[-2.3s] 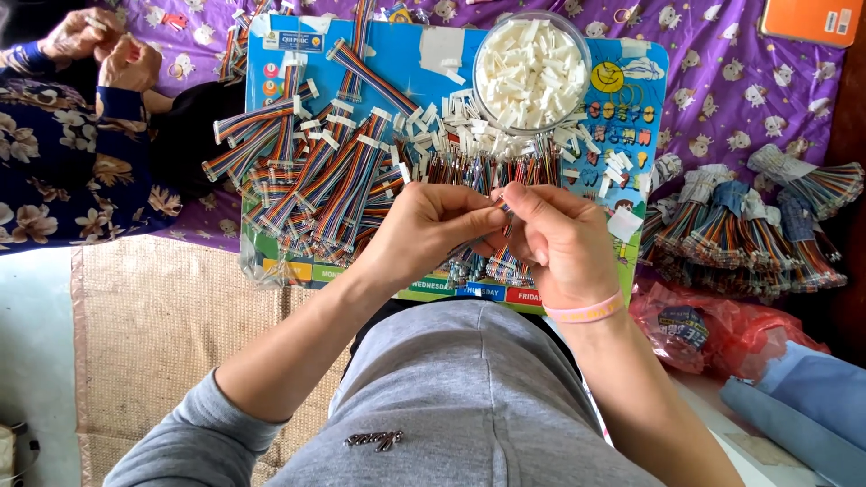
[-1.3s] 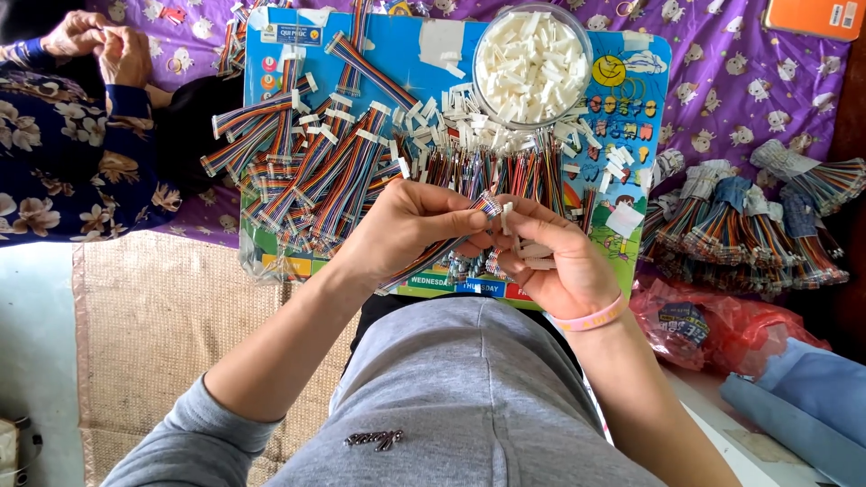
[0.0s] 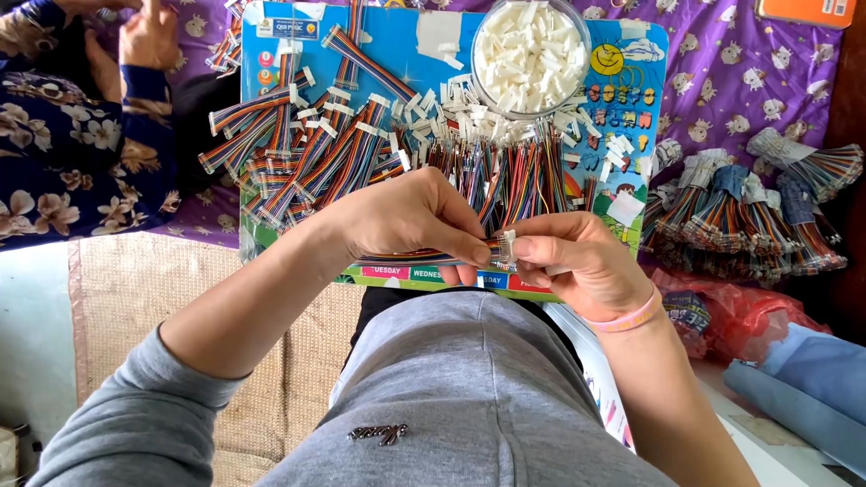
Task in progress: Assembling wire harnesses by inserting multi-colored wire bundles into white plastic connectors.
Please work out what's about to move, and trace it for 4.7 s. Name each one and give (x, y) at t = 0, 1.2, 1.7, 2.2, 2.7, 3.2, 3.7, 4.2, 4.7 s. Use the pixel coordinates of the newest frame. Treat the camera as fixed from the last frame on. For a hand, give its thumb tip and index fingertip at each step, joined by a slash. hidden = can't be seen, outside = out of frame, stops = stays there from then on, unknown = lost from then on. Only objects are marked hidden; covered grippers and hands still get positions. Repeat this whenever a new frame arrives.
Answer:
rainbow ribbon wire bundle: (422, 257) (425, 255) (426, 253) (425, 260) (426, 255) (430, 251) (448, 229) (329, 156) (349, 175)
white plastic connector: (510, 245) (513, 247) (510, 245) (509, 249) (495, 246) (501, 239) (509, 219) (370, 130) (369, 126)
handful of white plastic connectors: hidden hidden hidden (556, 255) (541, 258) (545, 250) (547, 239) (556, 246) (504, 253)
left hand: (488, 267)/(497, 259) (491, 264)/(498, 257) (483, 260)/(494, 259) (484, 258)/(493, 262) (485, 254)/(486, 266) (484, 242)/(486, 263) (490, 224)/(471, 243) (360, 148)/(364, 119) (454, 225)/(450, 221)
right hand: (522, 252)/(508, 234) (519, 256)/(508, 235) (512, 252)/(505, 235) (510, 261)/(507, 244) (495, 255)/(494, 240) (496, 246)/(496, 236) (507, 227)/(508, 215) (546, 183)/(521, 203) (505, 203)/(471, 224)

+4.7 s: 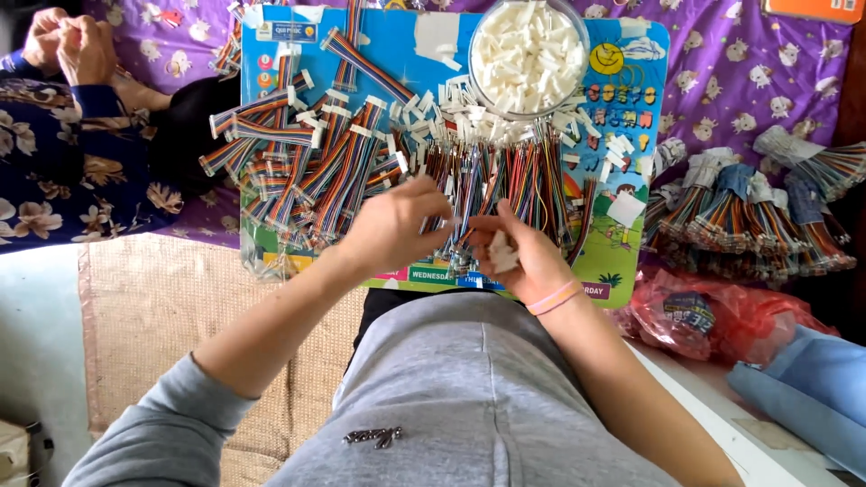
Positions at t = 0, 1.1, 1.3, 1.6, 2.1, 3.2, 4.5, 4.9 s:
rainbow ribbon wire bundle: hidden (542, 165) (551, 165) (536, 164) (488, 152) (482, 255) (478, 255) (466, 258)
handful of white plastic connectors: (502, 253) (560, 245) (573, 243) (567, 244) (557, 247) (591, 208) (583, 208) (576, 214)
left hand: (451, 226)/(447, 221) (541, 212)/(522, 235) (542, 206)/(544, 209) (541, 202)/(552, 217) (518, 218)/(500, 247) (525, 227)/(521, 239) (513, 225)/(509, 243) (515, 223)/(513, 236)
right hand: (503, 203)/(468, 224) (561, 218)/(554, 237) (527, 232)/(519, 231) (526, 222)/(520, 237) (512, 228)/(514, 251) (525, 187)/(505, 187) (517, 184)/(510, 193) (510, 185)/(507, 201)

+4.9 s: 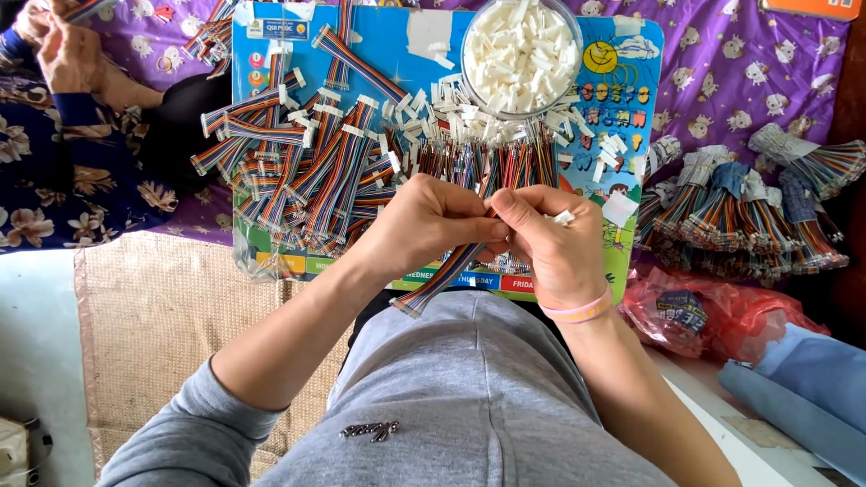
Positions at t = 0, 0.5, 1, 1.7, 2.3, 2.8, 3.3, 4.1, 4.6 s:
rainbow ribbon wire bundle: (453, 264) (445, 250) (436, 246) (428, 252) (429, 268) (419, 261) stops
white plastic connector: hidden hidden hidden (492, 228) (500, 257) (498, 234) (495, 242) stops
handful of white plastic connectors: (563, 219) (568, 218) (528, 244) (528, 255) (532, 251) (536, 247) (535, 255) stops
left hand: (502, 229)/(500, 241) (494, 217)/(496, 225) (480, 215)/(483, 219) (476, 226)/(479, 233) (485, 274)/(490, 273) (475, 259)/(479, 257) stops
right hand: (497, 191)/(494, 206) (515, 183)/(499, 216) (509, 192)/(487, 186) (501, 237)/(489, 222) (491, 238)/(481, 222) (506, 236)/(498, 229) (502, 246)/(493, 231) stops

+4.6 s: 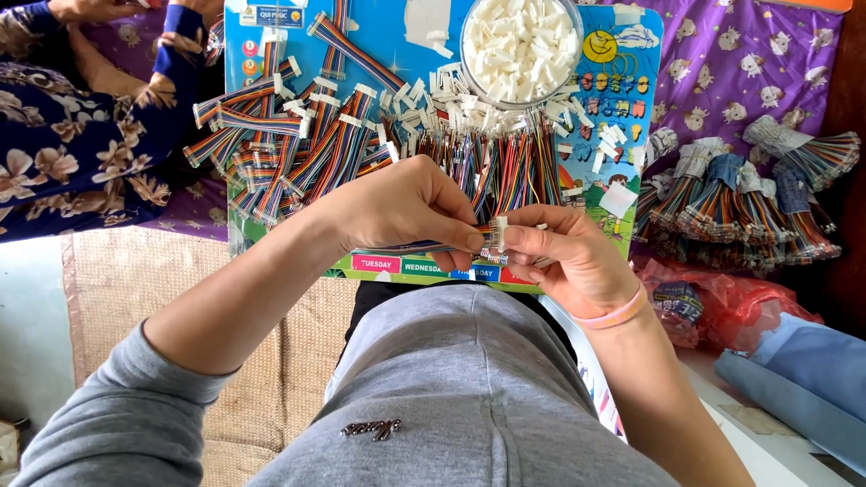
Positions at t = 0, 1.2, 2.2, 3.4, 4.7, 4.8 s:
white plastic connector: (501, 233) (500, 232) (496, 234) (484, 245) (326, 79) (322, 97)
left hand: (479, 249)/(485, 247) (477, 253)/(484, 255) (478, 244)/(483, 251) (464, 251)/(468, 274) (359, 134)/(354, 96) (403, 150)/(405, 119)
right hand: (510, 237)/(498, 223) (503, 238)/(500, 224) (495, 239)/(497, 227) (482, 246)/(482, 236) (573, 229)/(582, 241) (560, 225)/(573, 227)

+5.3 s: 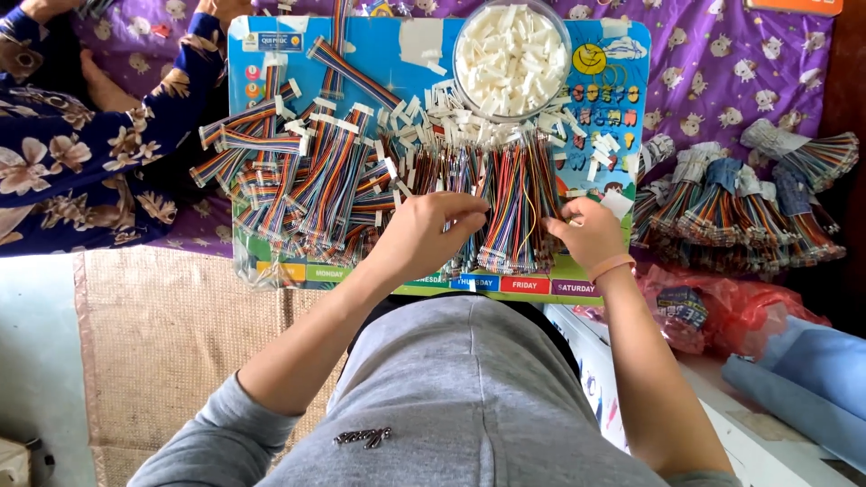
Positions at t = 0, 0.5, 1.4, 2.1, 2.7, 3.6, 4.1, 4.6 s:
rainbow ribbon wire bundle: hidden (508, 181) (456, 200) (454, 262) (445, 253) (445, 256) (438, 249) (439, 271)
white plastic connector: hidden hidden hidden hidden hidden hidden (515, 206) (498, 230)
handful of white plastic connectors: hidden (544, 266) hidden hidden (549, 206) (525, 227) (516, 236) (512, 250)
left hand: (479, 218)/(489, 210) (510, 206)/(516, 214) (449, 123)/(466, 126) (497, 222)/(492, 238) (495, 212)/(497, 229) (490, 216)/(497, 233) (488, 209)/(493, 221) (494, 246)/(493, 260)
right hand: (549, 220)/(562, 213) (530, 223)/(518, 253) (483, 279)/(491, 299) (501, 187)/(486, 191) (504, 180)/(492, 184) (505, 189)/(495, 211) (514, 219)/(495, 199) (500, 226)/(488, 208)

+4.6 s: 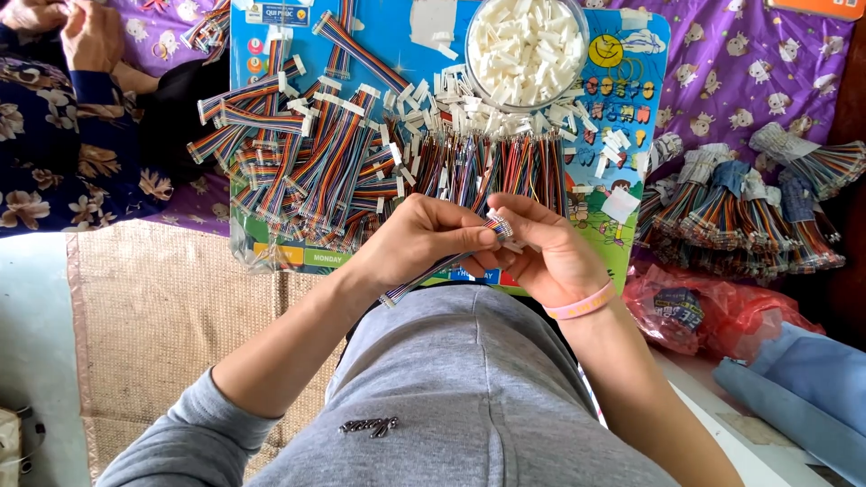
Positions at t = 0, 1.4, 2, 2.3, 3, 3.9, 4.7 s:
rainbow ribbon wire bundle: (441, 264) (420, 256) (419, 258) (416, 266) (411, 268) (418, 257) (427, 243)
white plastic connector: (502, 223) (503, 236) (501, 238) (500, 243) (497, 241) (486, 238) (486, 224)
handful of white plastic connectors: (516, 245) hidden hidden hidden hidden hidden (521, 262)
left hand: (499, 240)/(497, 254) (481, 253)/(491, 254) (477, 248)/(485, 256) (478, 259)/(481, 270) (476, 258)/(474, 268) (470, 245)/(475, 268) (460, 220)/(461, 230)
right hand: (504, 220)/(493, 201) (514, 242)/(505, 230) (504, 245)/(503, 234) (506, 253)/(504, 242) (501, 247)/(503, 240) (485, 244)/(488, 234) (489, 236)/(488, 225)

